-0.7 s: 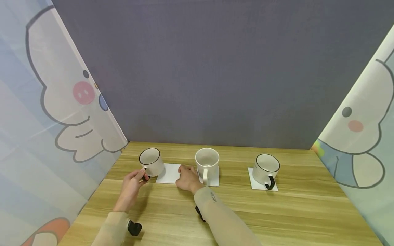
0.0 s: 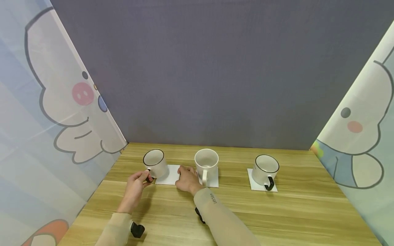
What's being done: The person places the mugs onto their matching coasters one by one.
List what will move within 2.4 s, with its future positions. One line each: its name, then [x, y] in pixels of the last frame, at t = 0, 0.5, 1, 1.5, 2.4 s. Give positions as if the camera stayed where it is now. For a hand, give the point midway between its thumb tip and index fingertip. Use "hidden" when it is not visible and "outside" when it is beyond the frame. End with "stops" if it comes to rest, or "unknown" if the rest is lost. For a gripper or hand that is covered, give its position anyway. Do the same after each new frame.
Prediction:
white mug with black rim and handle: [156, 164] [160, 164] [163, 165] [165, 166] [166, 166]
left hand: [146, 176] [150, 176] [153, 177] [156, 177] [159, 179]

